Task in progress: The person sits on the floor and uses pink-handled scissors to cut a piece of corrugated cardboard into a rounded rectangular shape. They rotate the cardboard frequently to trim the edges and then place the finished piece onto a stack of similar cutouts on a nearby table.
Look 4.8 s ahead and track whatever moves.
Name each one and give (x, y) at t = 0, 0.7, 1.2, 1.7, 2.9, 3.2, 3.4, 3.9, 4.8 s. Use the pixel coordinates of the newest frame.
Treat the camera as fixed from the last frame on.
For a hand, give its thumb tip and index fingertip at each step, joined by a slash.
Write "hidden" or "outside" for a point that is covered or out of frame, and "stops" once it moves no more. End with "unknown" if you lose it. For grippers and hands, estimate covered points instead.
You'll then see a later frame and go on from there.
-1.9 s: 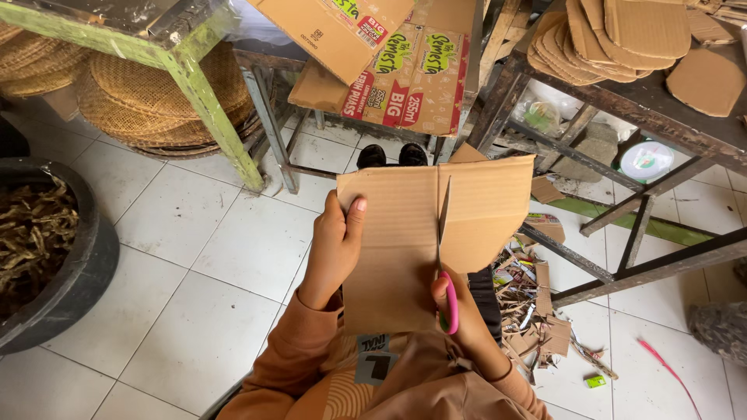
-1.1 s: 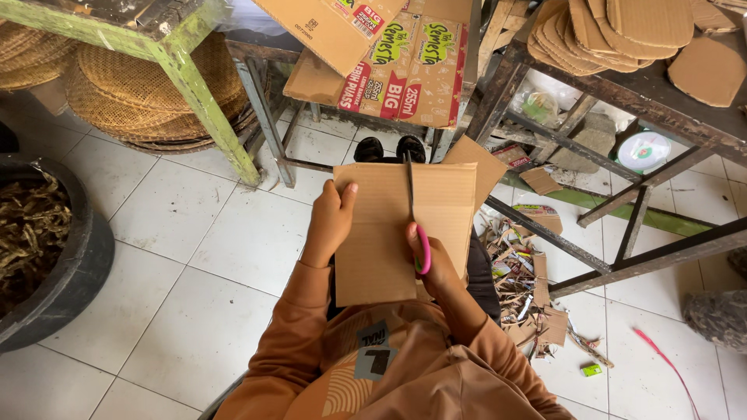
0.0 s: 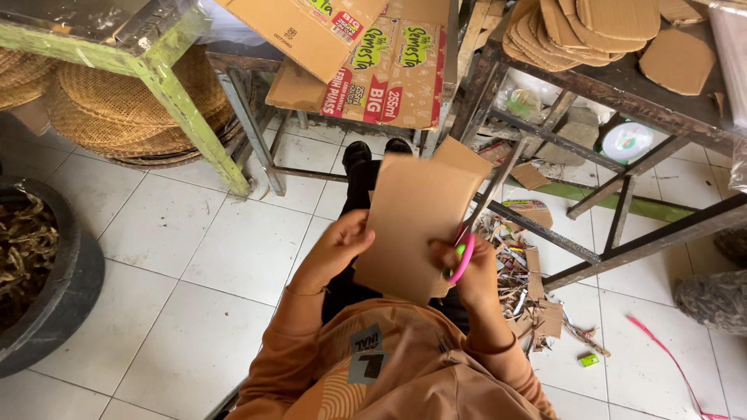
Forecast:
pink-handled scissors: (469, 231) (470, 272) (478, 282) (482, 282) (479, 282) (482, 280) (478, 276) (475, 277) (466, 276)
creased cardboard cutout: (414, 228) (420, 240) (430, 244) (428, 235) (410, 243) (408, 246) (402, 247) (404, 244) (401, 177)
left hand: (375, 232)/(388, 218) (379, 210)/(377, 208) (392, 209)/(393, 198) (399, 200)/(406, 185) (413, 213)/(427, 201) (415, 223)/(430, 212) (408, 225)/(428, 213) (422, 217)/(411, 215) (394, 208)/(391, 199)
right hand: (439, 250)/(441, 250) (449, 302)/(449, 277) (462, 303)/(458, 298) (469, 301)/(459, 303) (463, 302)/(461, 305) (465, 302)/(467, 299) (470, 310)/(467, 295) (468, 311)/(466, 302) (453, 299)/(437, 277)

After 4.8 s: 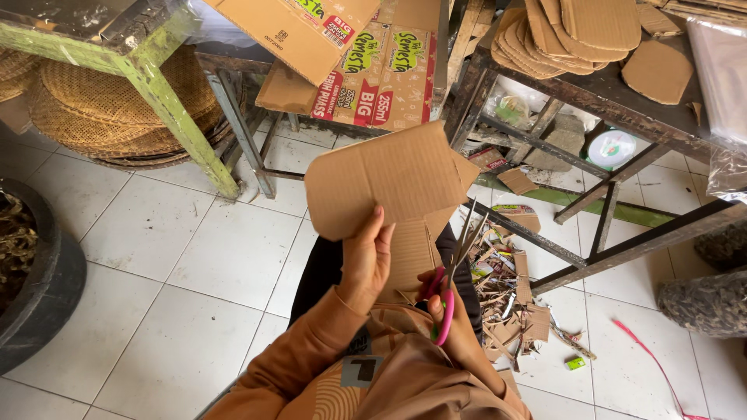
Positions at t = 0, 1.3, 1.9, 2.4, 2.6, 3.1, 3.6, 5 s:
pink-handled scissors: (449, 278) (463, 260) (477, 259) (483, 254) (485, 258) (497, 268) (500, 271) (521, 270)
creased cardboard cutout: (383, 181) (390, 198) (405, 214) (403, 216) (400, 213) (431, 174) (466, 175) (477, 197)
left hand: (377, 211)/(374, 203) (380, 237)/(383, 235) (386, 246)/(391, 244) (385, 249)/(384, 250) (376, 242)/(375, 233) (399, 186)/(399, 172) (435, 174)/(421, 171) (439, 199)/(434, 186)
right hand: (436, 301)/(422, 280) (455, 283)/(441, 283) (467, 283)/(452, 279) (476, 277)/(462, 287) (478, 285)/(466, 285) (479, 284)/(482, 293) (480, 283)/(474, 289) (482, 270)/(480, 269)

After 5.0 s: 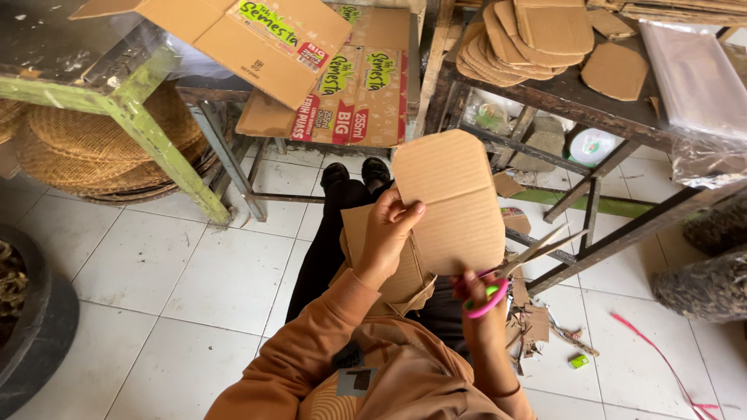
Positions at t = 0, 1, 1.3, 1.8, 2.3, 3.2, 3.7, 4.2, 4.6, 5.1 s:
pink-handled scissors: (507, 271) (575, 207) (469, 268) (437, 278) (431, 274) (448, 277) (441, 279) (444, 272) (444, 279) (453, 273)
creased cardboard cutout: (449, 203) (610, 75) stops
plain cardboard cutout: (379, 254) (385, 250) (381, 249) (380, 242) (383, 245) (368, 247) (345, 248) (357, 227) (357, 224) (368, 230)
left hand: (421, 208)/(415, 196) (376, 249)/(345, 226) (359, 234)/(345, 229) (336, 214)/(338, 199) (343, 210)/(345, 201) (374, 204)/(378, 188) (377, 193)/(376, 182) (399, 266)/(413, 250) (404, 258)/(404, 252) (417, 270)/(420, 263)
right hand: (469, 274)/(468, 273) (543, 203)/(538, 207) (448, 277)/(446, 280) (413, 302)/(425, 280) (411, 311)/(424, 293) (441, 308)/(434, 295) (431, 298)/(432, 308) (426, 294)/(430, 296) (429, 307)/(432, 303) (448, 296)/(433, 292)

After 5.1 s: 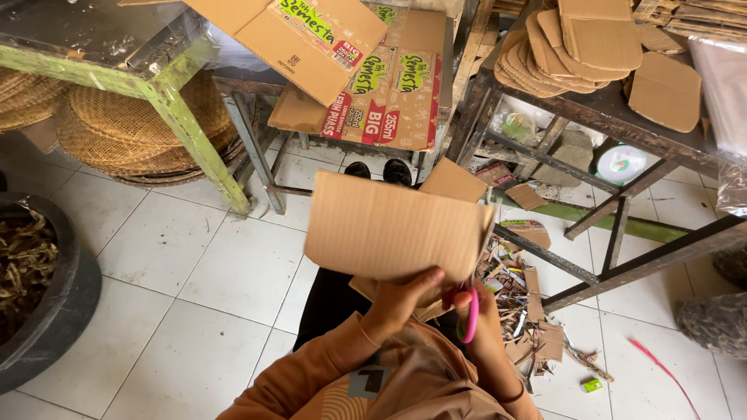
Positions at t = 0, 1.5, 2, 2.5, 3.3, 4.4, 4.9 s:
pink-handled scissors: (473, 280) (552, 286) (462, 287) (466, 281) (462, 298) (463, 282) (467, 285)
plain cardboard cutout: (397, 229) (471, 222) (405, 239) (421, 248) (406, 252) (403, 221) (399, 228)
left hand: (437, 273)/(440, 267) (456, 284)/(457, 217) (367, 216)/(373, 214) (384, 224)/(380, 216) (394, 219)/(395, 210) (431, 267)/(431, 261) (429, 271)/(430, 267)
right hand: (467, 303)/(450, 297) (516, 295)/(516, 291) (440, 308)/(438, 302) (446, 300)/(448, 299) (449, 318)/(447, 304) (445, 299)/(442, 304) (455, 306)/(443, 302)

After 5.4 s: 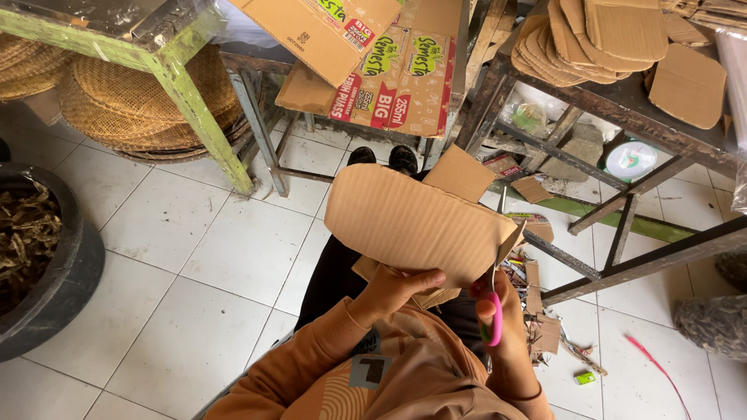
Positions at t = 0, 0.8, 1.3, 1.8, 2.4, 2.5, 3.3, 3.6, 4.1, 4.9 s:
pink-handled scissors: (493, 280) (482, 284) (478, 282) (474, 282) (484, 280) (483, 282) (596, 272) (534, 298) (517, 298) (514, 299)
plain cardboard cutout: (414, 225) (416, 193) (415, 185) (425, 194) (441, 217) (440, 216) (507, 281) (487, 233) (476, 234) (478, 243)
left hand: (438, 275)/(441, 269) (401, 223)/(400, 230) (421, 248)/(395, 208) (417, 256)/(398, 209) (426, 275)/(400, 209) (425, 272)/(400, 207) (467, 309)/(465, 260) (460, 273)/(446, 236) (452, 282)/(434, 236) (448, 288)/(435, 241)
right hand: (491, 312)/(476, 284) (465, 305)/(462, 298) (463, 300)/(458, 302) (457, 300)/(456, 304) (468, 295)/(459, 290) (467, 292)/(463, 300) (587, 279)/(560, 279) (521, 302)/(506, 291) (487, 311)/(508, 311) (495, 305)/(495, 313)

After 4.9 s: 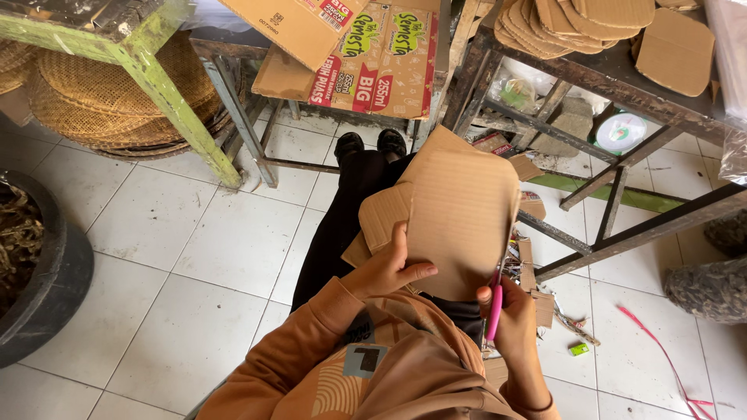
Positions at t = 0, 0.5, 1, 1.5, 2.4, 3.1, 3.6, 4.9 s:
pink-handled scissors: (500, 278) (517, 264) (512, 269) (519, 264) (555, 285) (529, 295) (446, 267) (512, 248)
plain cardboard cutout: (461, 224) (473, 229) (474, 224) (477, 231) (596, 9) (572, 10) stops
rounded cardboard template: (384, 218) (384, 218) (384, 218) (384, 218) (384, 218) (384, 218) (381, 227) (437, 226)
long rectangular cardboard strip: (432, 149) (432, 149) (432, 149) (432, 149) (432, 149) (432, 149) (432, 149) (427, 133)
left hand: (433, 271)/(419, 225) (442, 282)/(432, 224) (442, 263)/(429, 225) (445, 273)/(429, 225) (576, 28)/outside (445, 141)/(446, 112) (356, 219)/(352, 212) (401, 182)/(412, 178)
right hand: (481, 285)/(482, 293) (513, 268)/(497, 287) (494, 281)/(499, 281) (502, 271)/(500, 289) (549, 288)/(524, 287) (507, 301)/(497, 304) (432, 276)/(426, 272) (479, 258)/(485, 258)

